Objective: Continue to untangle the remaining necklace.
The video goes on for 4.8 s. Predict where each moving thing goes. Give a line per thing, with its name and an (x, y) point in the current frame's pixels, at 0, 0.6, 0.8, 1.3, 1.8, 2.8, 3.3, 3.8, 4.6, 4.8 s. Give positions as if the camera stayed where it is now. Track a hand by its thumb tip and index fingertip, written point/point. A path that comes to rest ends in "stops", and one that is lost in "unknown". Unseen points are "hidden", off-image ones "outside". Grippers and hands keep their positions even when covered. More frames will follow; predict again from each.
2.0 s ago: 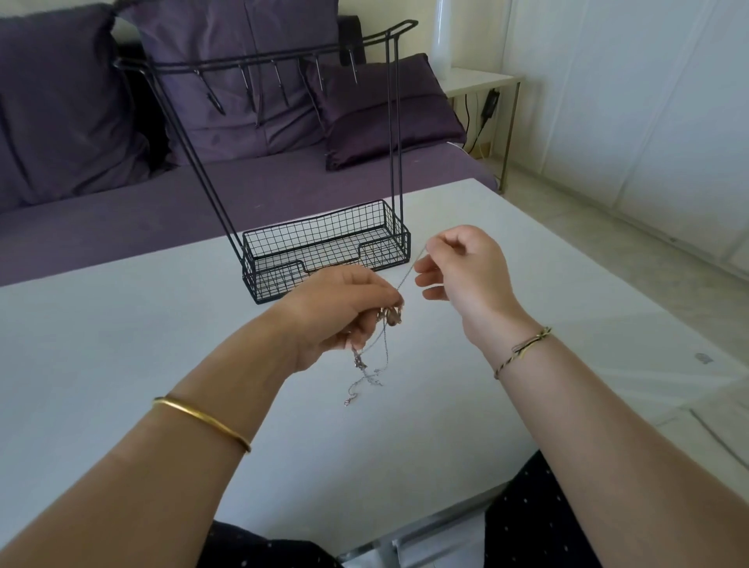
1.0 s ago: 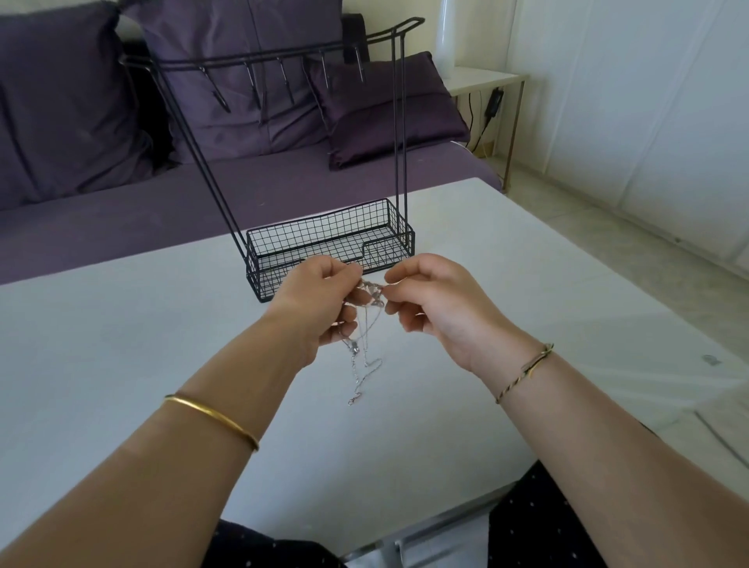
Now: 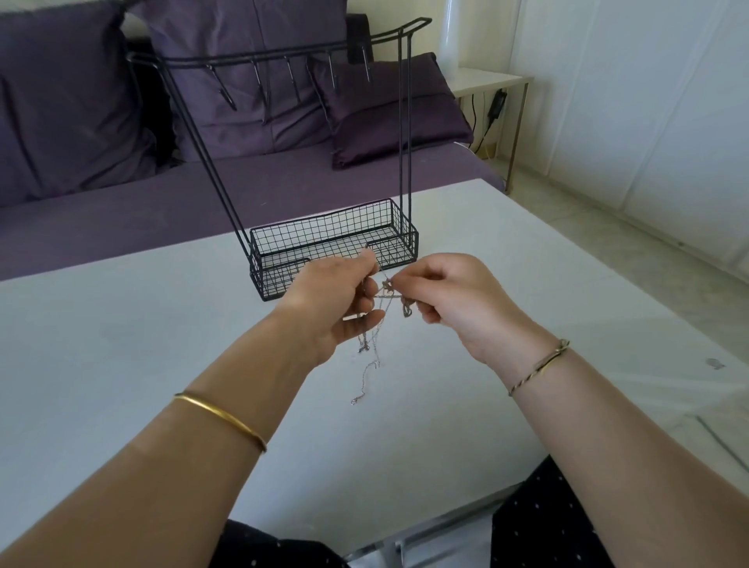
tangled thin chain necklaces with pendants: (382, 307) (388, 302) (395, 301) (391, 309) (392, 306) (371, 328) (366, 321) (365, 319) (354, 317) (355, 311)
left hand: (376, 252)/(379, 271) (384, 275)/(391, 281) (376, 276)/(384, 282) (373, 271)/(382, 274) (372, 290)/(383, 293) (349, 289)/(362, 288) (352, 272)/(356, 277) (370, 283)/(364, 287) (353, 269)/(358, 279) (338, 260)/(346, 271)
right hand: (394, 284)/(395, 287) (409, 253)/(407, 258) (418, 245)/(414, 253) (415, 286)/(394, 283) (427, 252)/(427, 240) (440, 220)/(421, 205) (374, 295)/(357, 287) (368, 284)/(371, 285) (375, 284)/(371, 293) (388, 304)/(376, 300)

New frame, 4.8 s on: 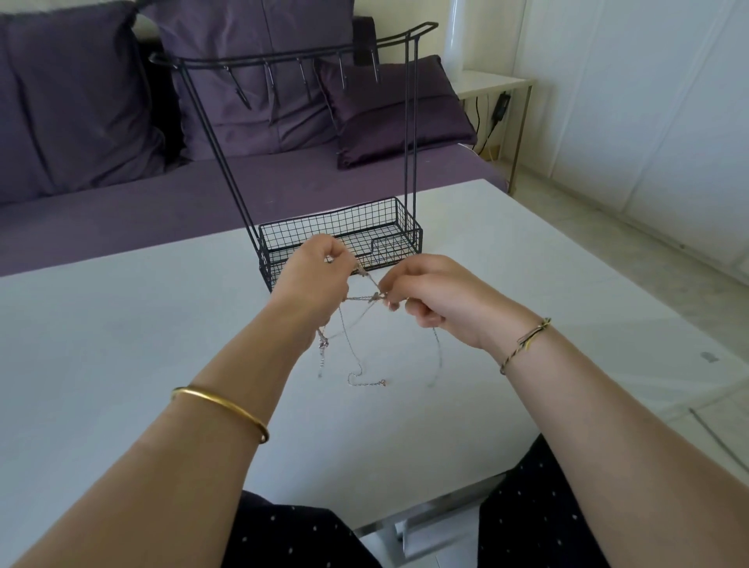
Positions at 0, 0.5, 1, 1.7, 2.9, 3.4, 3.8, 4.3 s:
tangled thin chain necklaces with pendants: (363, 302) (368, 295) (348, 325) (366, 304) (385, 301) (381, 294) (378, 299) (366, 289)
left hand: (347, 253)/(354, 263) (357, 269)/(355, 279) (341, 261)/(349, 262) (329, 266)/(337, 265) (339, 269)/(342, 266) (329, 264)/(337, 272) (331, 250)/(336, 260) (312, 247)/(317, 255)
right hand: (394, 296)/(383, 291) (399, 278)/(395, 283) (387, 298)/(386, 301) (399, 268)/(396, 272) (407, 279)/(408, 280) (424, 269)/(422, 268) (426, 293)/(398, 297) (392, 300)/(399, 312)

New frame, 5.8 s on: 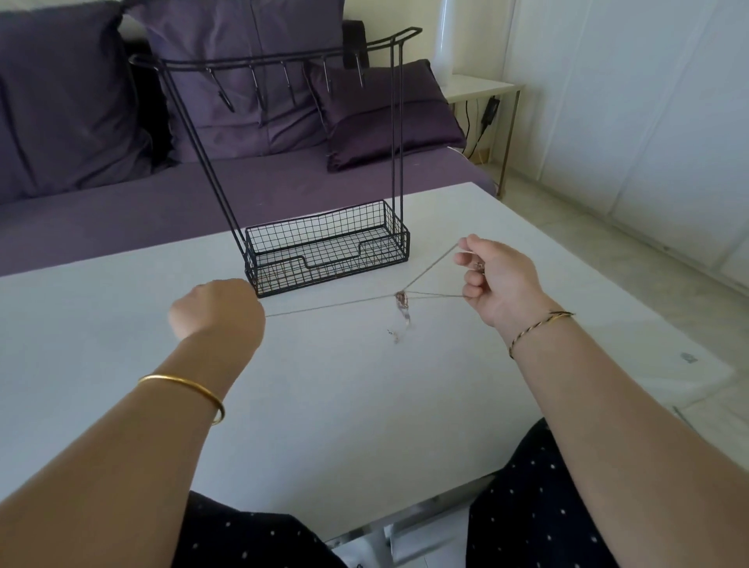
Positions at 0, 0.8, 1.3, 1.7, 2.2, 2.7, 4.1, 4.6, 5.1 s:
tangled thin chain necklaces with pendants: (401, 300) (433, 325) (424, 306) stops
left hand: (230, 304)/(239, 313) (425, 335)/(424, 331) (413, 302)/(420, 301) (412, 299)/(413, 285) (397, 288)/(408, 284) (409, 281)/(410, 280) (411, 286)/(421, 293) (422, 288)/(419, 292) (408, 288)/(411, 286)
right hand: (461, 243)/(458, 247) (438, 260)/(435, 268) (457, 290)/(461, 291) (432, 293)/(413, 285) (428, 282)/(426, 279) (429, 287)/(422, 276) (424, 270)/(418, 285) (425, 278)/(422, 285) (423, 282)/(421, 294)

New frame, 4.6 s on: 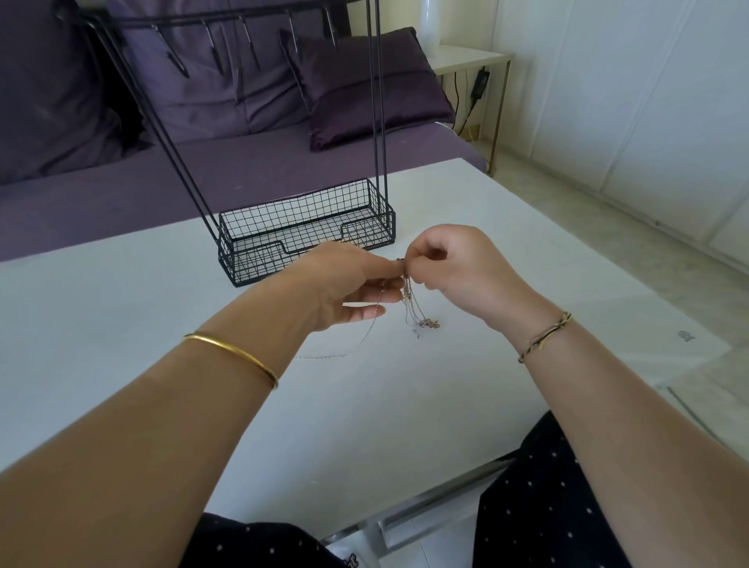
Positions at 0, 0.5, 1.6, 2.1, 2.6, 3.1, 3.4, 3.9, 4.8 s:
tangled thin chain necklaces with pendants: (406, 293) (405, 296) (400, 289) (400, 291) (394, 281) (389, 283) (394, 275) (392, 267) (375, 249)
left hand: (406, 272)/(402, 276) (391, 272)/(394, 270) (389, 266)/(386, 260) (384, 267)/(386, 265) (382, 258)/(384, 263) (385, 247)/(389, 248) (384, 249)/(388, 256) (379, 244)/(380, 251) (339, 208)/(342, 202)
right hand: (409, 262)/(406, 269) (407, 266)/(405, 279) (410, 256)/(406, 265) (413, 272)/(409, 269) (406, 259)/(403, 265) (397, 271)/(384, 268) (401, 257)/(399, 264) (407, 257)/(408, 257) (414, 266)/(415, 259)

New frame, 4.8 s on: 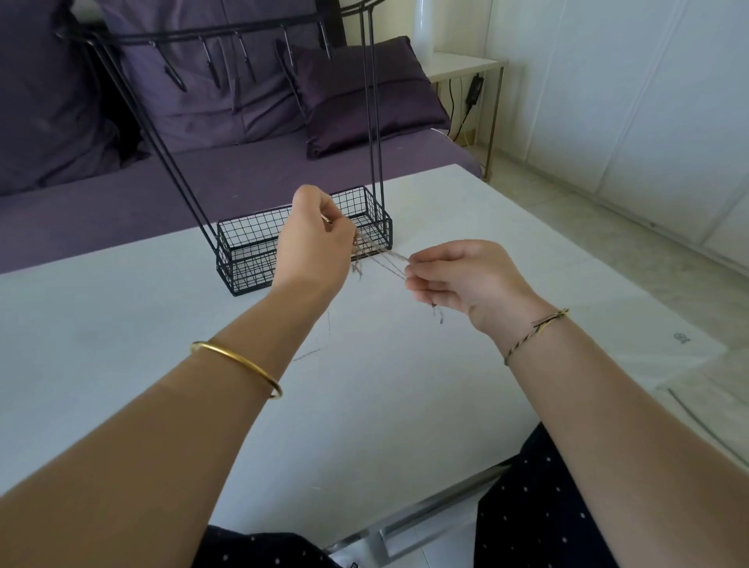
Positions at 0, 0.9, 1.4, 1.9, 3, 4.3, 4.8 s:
tangled thin chain necklaces with pendants: (372, 258) (345, 247) (366, 259) (383, 275) (407, 264) (411, 273) (400, 268)
left hand: (336, 217)/(338, 212) (304, 220)/(314, 212) (333, 231)/(337, 225) (375, 232)/(374, 228) (388, 255)/(395, 254) (397, 262)/(399, 249) (383, 251)/(383, 227)
right hand: (411, 273)/(412, 267) (432, 262)/(423, 267) (440, 228)/(446, 228) (391, 239)/(385, 245) (417, 233)/(418, 235) (420, 238)/(423, 235) (410, 255)/(405, 240)

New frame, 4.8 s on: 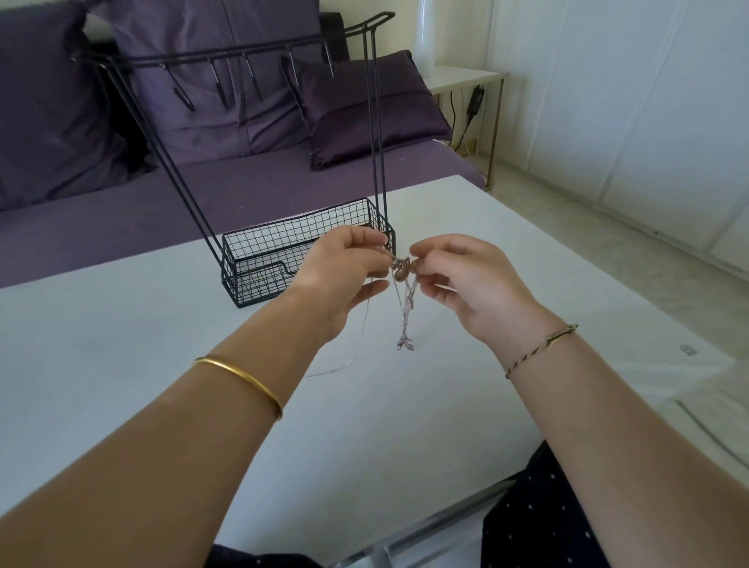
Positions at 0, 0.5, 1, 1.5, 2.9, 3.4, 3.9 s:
tangled thin chain necklaces with pendants: (404, 281) (402, 287) (417, 285) (426, 291) (380, 318) (392, 306) (405, 310)
left hand: (387, 264)/(387, 241) (375, 254)/(388, 257) (375, 270)/(383, 261) (366, 277)/(374, 277) (307, 288)/(329, 276) (331, 257)/(354, 288) (336, 262)/(371, 291)
right hand: (414, 269)/(409, 253) (420, 271)/(418, 251) (439, 260)/(419, 255) (448, 260)/(441, 248) (430, 301)/(409, 297) (405, 290)/(403, 297) (417, 278)/(419, 282)

